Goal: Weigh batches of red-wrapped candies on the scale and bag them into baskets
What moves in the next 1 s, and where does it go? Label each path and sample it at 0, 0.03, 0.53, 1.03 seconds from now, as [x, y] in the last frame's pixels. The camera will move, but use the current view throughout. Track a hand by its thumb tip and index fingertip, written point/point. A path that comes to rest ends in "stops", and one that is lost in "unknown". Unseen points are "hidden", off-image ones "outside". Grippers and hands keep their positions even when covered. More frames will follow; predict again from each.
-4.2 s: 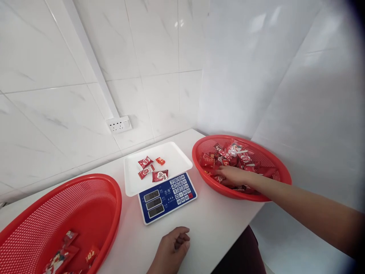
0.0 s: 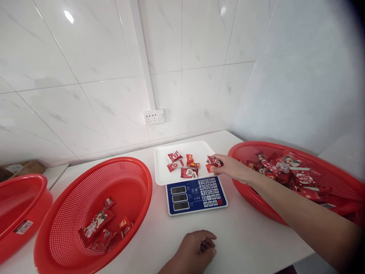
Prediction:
handful of red-wrapped candies: [214, 163] [215, 163] [255, 169] hidden
right hand: [210, 171]/[208, 166] [211, 172]/[209, 166] [250, 173]/[246, 161] unknown

